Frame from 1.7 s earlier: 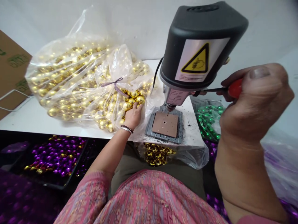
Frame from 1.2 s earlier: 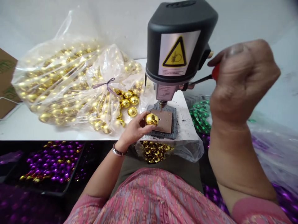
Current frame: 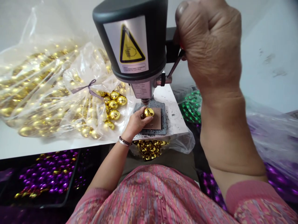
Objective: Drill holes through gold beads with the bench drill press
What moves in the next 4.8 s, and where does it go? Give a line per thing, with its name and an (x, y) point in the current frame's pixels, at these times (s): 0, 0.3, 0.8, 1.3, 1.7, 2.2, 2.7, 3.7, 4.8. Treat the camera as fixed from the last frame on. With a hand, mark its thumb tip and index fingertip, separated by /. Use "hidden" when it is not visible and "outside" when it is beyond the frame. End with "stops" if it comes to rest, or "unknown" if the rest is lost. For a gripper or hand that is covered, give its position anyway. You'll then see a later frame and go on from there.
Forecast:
drill press lever with red knob: (182, 45) (174, 86) (170, 111) (183, 66) (184, 67) (183, 70) (182, 74) (181, 77) (173, 110)
gold bead: (149, 113) (149, 114) (149, 114) (146, 124) (147, 154) hidden hidden hidden hidden
gold bead: (115, 114) (115, 114) (115, 114) (115, 114) (115, 114) (110, 114) (131, 118) (143, 114) (149, 115)
left hand: (151, 117)/(148, 107) (152, 118)/(149, 109) (151, 118)/(149, 109) (148, 130)/(145, 119) (135, 133)/(134, 123) (115, 118)/(117, 110) (134, 123)/(131, 108) (147, 117)/(145, 111) (151, 119)/(150, 109)
right hand: outside/(191, 33) (175, 79)/(178, 95) (169, 115)/(164, 110) (193, 30)/(181, 64) (195, 32)/(178, 62) (192, 42)/(177, 65) (193, 49)/(177, 68) (186, 51)/(181, 75) (171, 112)/(166, 107)

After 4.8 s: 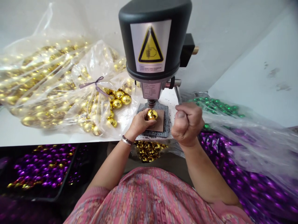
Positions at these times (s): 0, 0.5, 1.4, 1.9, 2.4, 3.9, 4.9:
drill press lever with red knob: (180, 112) (186, 103) (196, 85) (196, 90) (196, 84) (179, 113) (199, 83)
gold bead: (152, 115) (152, 115) (145, 158) hidden hidden hidden hidden
gold bead: hidden hidden hidden hidden hidden (153, 115) (147, 155)
left hand: (154, 120)/(153, 110) (155, 121)/(152, 111) (138, 133)/(138, 122) (126, 103)/(129, 97) unknown
right hand: (178, 114)/(174, 108) (191, 97)/(181, 98) (209, 65)/(188, 84) (203, 71)/(186, 87) (202, 66)/(186, 86) (180, 114)/(172, 109) (213, 64)/(186, 83)

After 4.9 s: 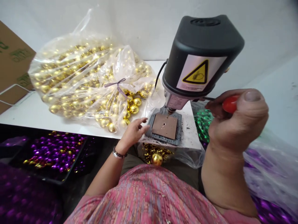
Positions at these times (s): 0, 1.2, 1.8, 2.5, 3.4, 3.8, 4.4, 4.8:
drill press lever with red knob: (231, 104) (226, 107) (226, 108) (202, 128) (232, 103) (232, 106) (229, 110) (236, 93)
gold bead: (134, 110) (159, 121) (166, 121) (166, 121) (162, 131) (155, 163) hidden hidden
gold bead: (137, 102) (137, 102) (137, 102) (137, 102) (137, 102) (137, 102) (143, 104) (161, 120)
left hand: (147, 126)/(147, 119) (161, 120)/(160, 121) (167, 125)/(165, 116) (167, 126)/(166, 117) (162, 139)/(162, 126) (149, 129)/(148, 119) (143, 109)/(142, 103) (162, 124)/(161, 117)
right hand: (251, 91)/(215, 101) (246, 96)/(213, 106) (243, 98)/(211, 105) (202, 128)/(197, 120) (255, 91)/(216, 102) (254, 95)/(214, 104) (247, 101)/(211, 105) (262, 72)/(222, 87)

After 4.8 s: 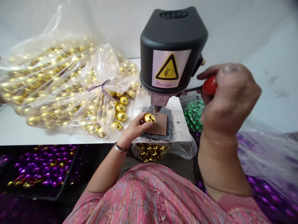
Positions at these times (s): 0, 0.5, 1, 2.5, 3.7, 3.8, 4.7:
drill press lever with red knob: (210, 86) (212, 53) (192, 120) (204, 102) (201, 106) (202, 107) (199, 110)
gold bead: (149, 119) (154, 118) (156, 119) (153, 136) (151, 147) (150, 162) hidden
left hand: (152, 122)/(151, 115) (156, 123)/(156, 115) (158, 125)/(156, 115) (153, 144)/(152, 130) (152, 150)/(149, 133) (136, 132)/(135, 123) (145, 122)/(142, 113)
right hand: (229, 63)/(198, 81) (235, 23)/(215, 52) (193, 112)/(186, 118) (218, 78)/(197, 103) (218, 85)/(193, 105) (215, 87)/(190, 104) (211, 92)/(191, 109)

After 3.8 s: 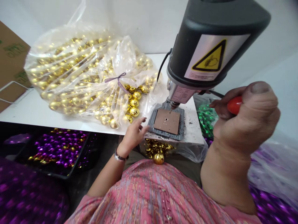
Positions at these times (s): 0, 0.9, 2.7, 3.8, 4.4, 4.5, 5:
drill press lever with red knob: (235, 105) (231, 107) (253, 47) (260, 53) (258, 59) (255, 75) (211, 118)
gold bead: hidden (156, 115) (164, 114) (164, 113) (167, 115) stops
left hand: (147, 127)/(146, 118) (159, 118)/(155, 109) (168, 119)/(166, 111) (168, 116)/(166, 114) (170, 121)/(168, 109) (169, 121)/(168, 109) (171, 121)/(171, 112)
right hand: (259, 83)/(219, 101) (254, 88)/(219, 107) outside/(246, 45) unknown

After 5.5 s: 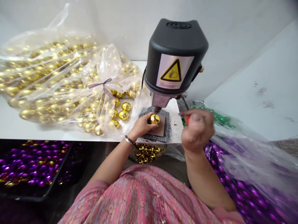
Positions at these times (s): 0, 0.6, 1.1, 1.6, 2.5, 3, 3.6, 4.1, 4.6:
drill press lever with red knob: (187, 119) (201, 102) (200, 103) (199, 105) (201, 102) (187, 120) (180, 123) (204, 98) (202, 101)
gold bead: (155, 119) (150, 152) hidden hidden hidden hidden hidden hidden hidden
gold bead: (123, 115) (123, 115) (127, 115) (144, 121) (153, 120) (154, 120) (155, 120) (152, 130) hidden
left hand: (157, 125)/(156, 115) (142, 133)/(141, 122) (128, 117)/(128, 112) (146, 121)/(146, 117) (155, 125)/(154, 113) (156, 125)/(155, 113) (156, 125)/(155, 115) (152, 137)/(153, 123) (125, 109)/(125, 103)
right hand: (192, 114)/(183, 114) (216, 87)/(197, 100) (216, 87)/(196, 102) (215, 90)/(194, 102) (215, 85)/(195, 101) (185, 118)/(180, 119) (183, 123)/(177, 119) (219, 81)/(196, 98) (218, 85)/(195, 99)

